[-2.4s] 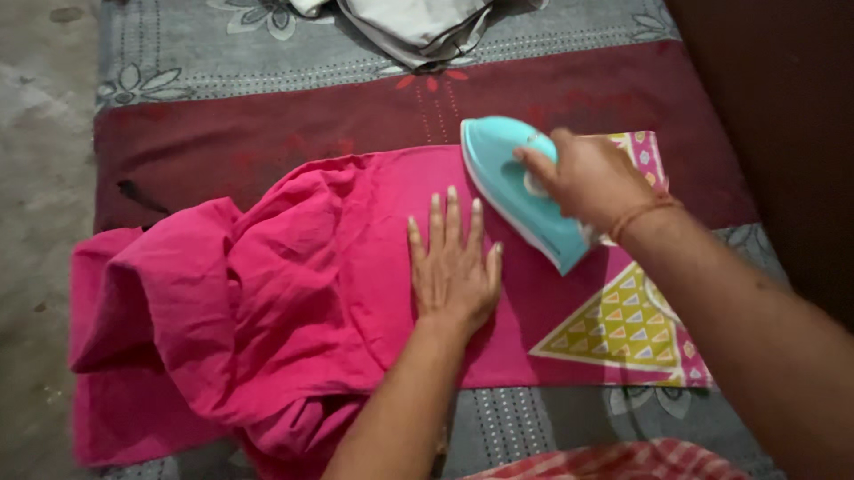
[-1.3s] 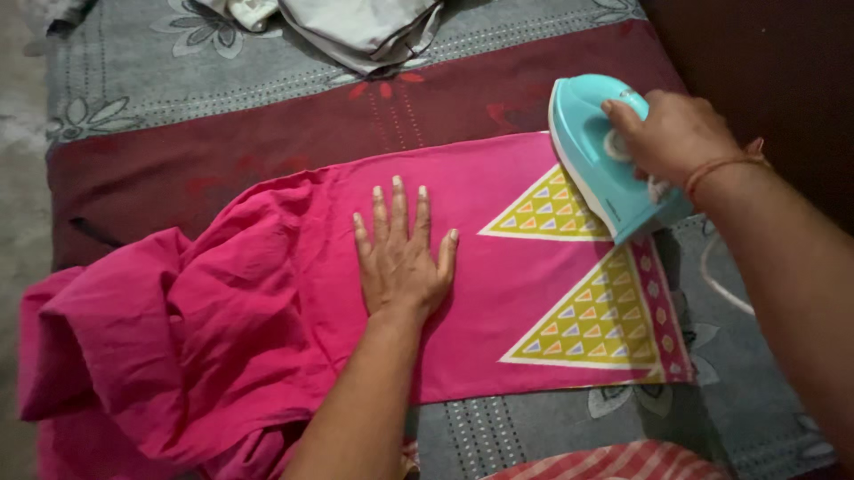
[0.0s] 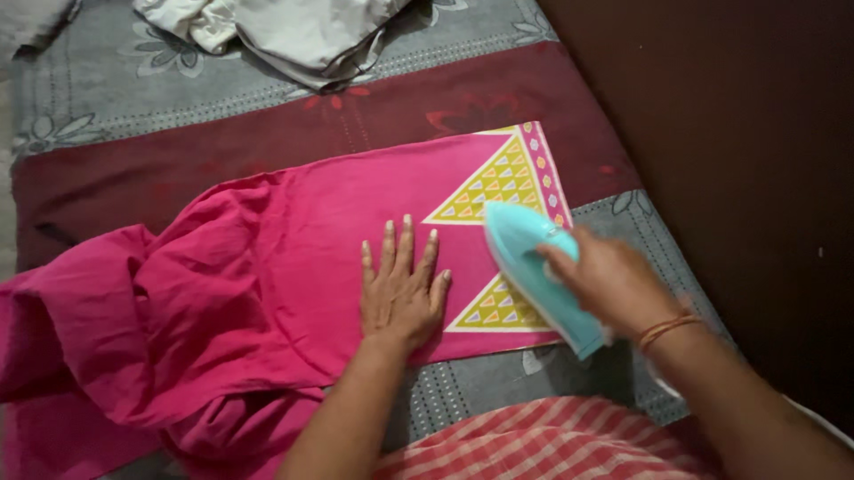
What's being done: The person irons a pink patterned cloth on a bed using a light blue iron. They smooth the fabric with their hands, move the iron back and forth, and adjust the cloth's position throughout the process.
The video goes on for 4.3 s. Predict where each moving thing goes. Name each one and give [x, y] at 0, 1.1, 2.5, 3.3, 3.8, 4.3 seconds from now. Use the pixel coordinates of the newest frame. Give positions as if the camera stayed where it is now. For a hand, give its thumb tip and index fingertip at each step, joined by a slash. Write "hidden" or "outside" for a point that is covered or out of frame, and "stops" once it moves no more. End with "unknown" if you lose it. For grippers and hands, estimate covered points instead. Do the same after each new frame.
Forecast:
light blue iron: [544, 273] [550, 154] [558, 176] stops
pink patterned cloth: [300, 273] [300, 273] [288, 285] [285, 297] [282, 297] [134, 306]
left hand: [447, 274]/[433, 231] [453, 278]/[434, 231] [192, 227]/[186, 222] [197, 254]/[192, 234] [132, 261]/[138, 252] outside
right hand: [543, 249]/[574, 251] [531, 226]/[544, 184] [250, 230]/[231, 198] [242, 285]/[214, 224] [224, 264]/[224, 232] [37, 237]/[37, 162]

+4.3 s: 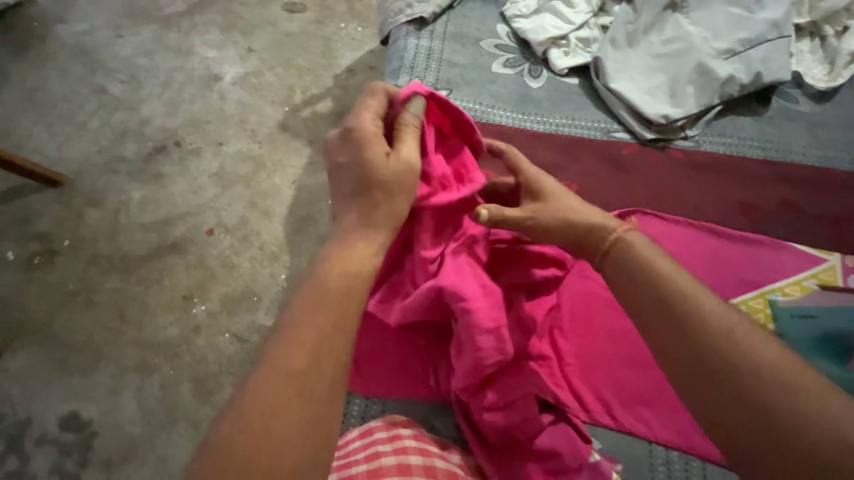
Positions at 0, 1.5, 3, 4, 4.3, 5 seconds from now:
pink patterned cloth: [560, 313] [534, 275] [576, 293] [572, 305] [562, 302] [552, 301]
left hand: [417, 95]/[408, 103] [442, 114]/[430, 101] [416, 368]/[428, 359] [429, 359]/[436, 354] [417, 397]/[425, 383] [515, 425]/[539, 387]
right hand: [473, 211]/[474, 145] [525, 145]/[528, 140] [482, 456]/[486, 396] [581, 410]/[565, 379] [586, 432]/[571, 407] outside/[754, 449]

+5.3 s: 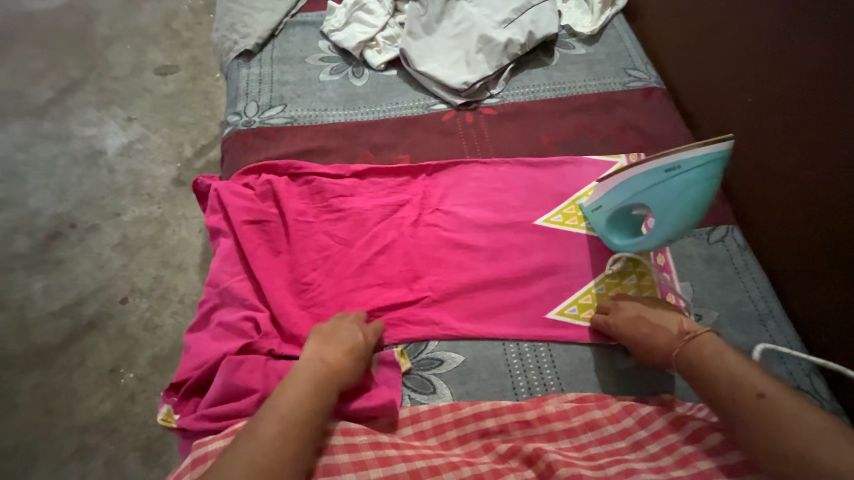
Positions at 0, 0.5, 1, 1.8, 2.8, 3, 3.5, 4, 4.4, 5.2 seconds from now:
left hand: [368, 345]/[374, 333] [457, 301]/[461, 262] [354, 279]/[320, 255] [355, 185]/[342, 160] [424, 223]/[413, 195] [391, 253]/[375, 220] [399, 281]/[390, 243] [390, 290]/[373, 257] [471, 293]/[463, 252] [416, 296]/[387, 270]
right hand: [623, 342]/[604, 337] [495, 265]/[495, 249] [441, 301]/[454, 251] [398, 209]/[412, 169] [415, 204]/[412, 167] [418, 268]/[423, 227] [402, 328]/[390, 290] [544, 306]/[558, 268] [557, 309]/[576, 277] [627, 236]/[647, 228]

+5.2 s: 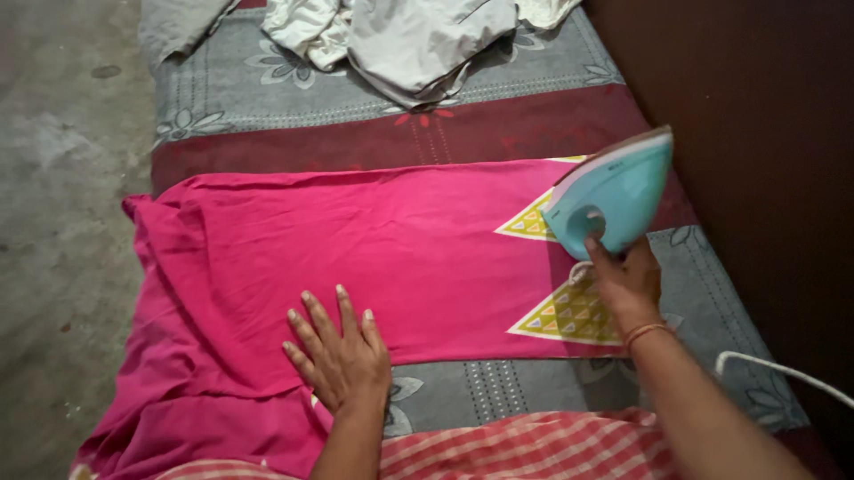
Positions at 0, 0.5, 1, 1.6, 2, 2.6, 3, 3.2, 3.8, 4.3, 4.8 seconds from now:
light blue iron: [610, 197] [525, 314] [494, 333] [430, 342] [403, 348] [383, 352] [426, 341] [397, 345] [344, 359] [366, 306] [344, 247]
left hand: [367, 316]/[335, 288] [341, 310]/[301, 287] [371, 307]/[351, 272] [321, 291]/[312, 266] [205, 289]/[263, 255] [270, 354]/[280, 343] [269, 374]/[275, 370] [280, 389]/[280, 379] [254, 325]/[251, 319] [294, 301]/[264, 279] [314, 295]/[274, 276]
right hand: [586, 243]/[606, 233] [538, 316]/[550, 299] [499, 343]/[508, 321] [432, 354]/[457, 330] [399, 361]/[420, 332] [374, 364]/[395, 333] [423, 352]/[439, 322] [393, 356]/[411, 325] [330, 371]/[354, 337] [355, 312]/[384, 283] [327, 241]/[350, 215]

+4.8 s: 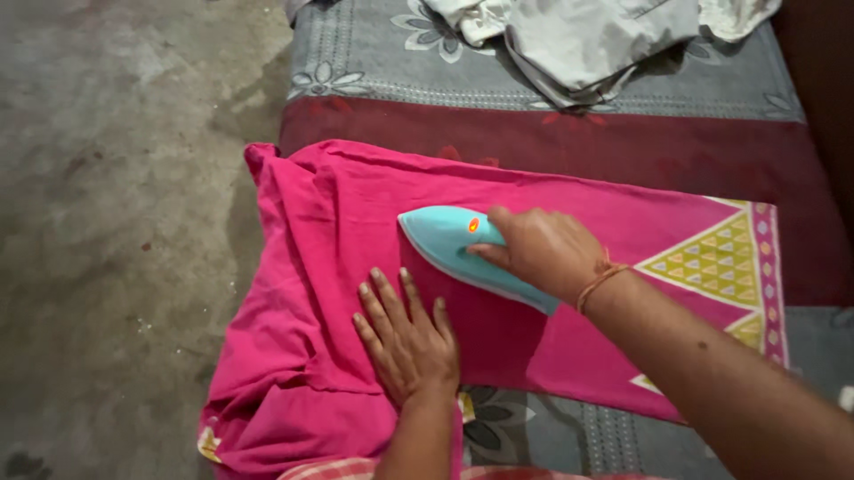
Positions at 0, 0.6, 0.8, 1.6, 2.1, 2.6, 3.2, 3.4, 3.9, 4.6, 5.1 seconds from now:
light blue iron: [478, 256] [456, 172] [462, 191] [552, 200] [593, 192] [553, 242] [617, 223] [579, 217] [483, 175] [432, 236] [432, 251]
left hand: [438, 300]/[399, 270] [445, 300]/[409, 265] [446, 299]/[408, 264] [458, 212]/[450, 175] [445, 188]/[430, 152] [432, 189]/[425, 153] [436, 187]/[424, 151] [434, 187]/[418, 151] [413, 175]/[388, 134] [475, 404]/[501, 358] [488, 473]/[501, 419]
right hand: [473, 251]/[497, 225] [443, 155]/[475, 145] [450, 178]/[483, 175] [550, 197]/[572, 178] [599, 187]/[619, 176] [550, 236]/[571, 231] [609, 217]/[637, 203] [572, 212]/[600, 200] [475, 165]/[505, 155] [419, 208]/[450, 237] [413, 222]/[437, 256]

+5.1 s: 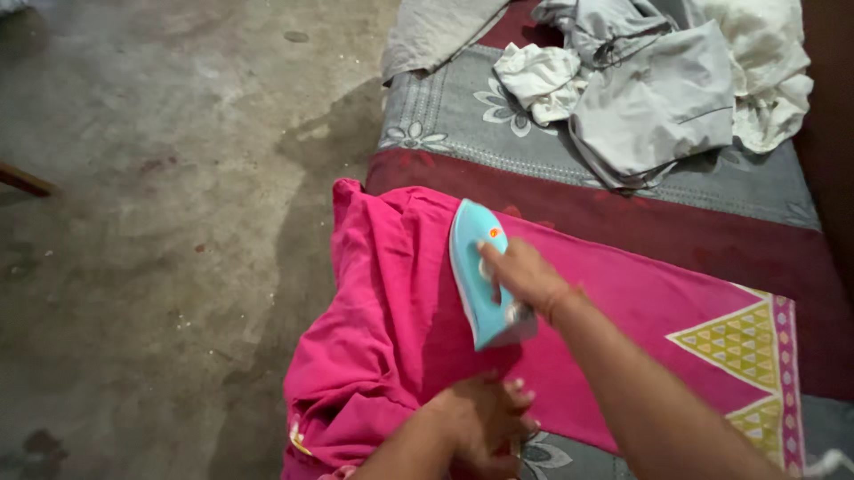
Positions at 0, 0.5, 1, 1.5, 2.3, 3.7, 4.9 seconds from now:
light blue iron: [488, 273] [477, 354] [552, 368] [558, 330] [686, 374] [776, 458] [779, 334]
left hand: [516, 476]/[529, 433] [443, 327]/[453, 310] [503, 308]/[488, 273] [507, 317]/[497, 277] [512, 317]/[497, 274] [622, 372]/[620, 328] [620, 372]/[605, 322]
right hand: [478, 246]/[490, 279] [468, 329]/[489, 346] [551, 351]/[565, 369] [561, 309]/[580, 323] [695, 350]/[693, 372] [793, 440]/[805, 467] [788, 303]/[791, 337]

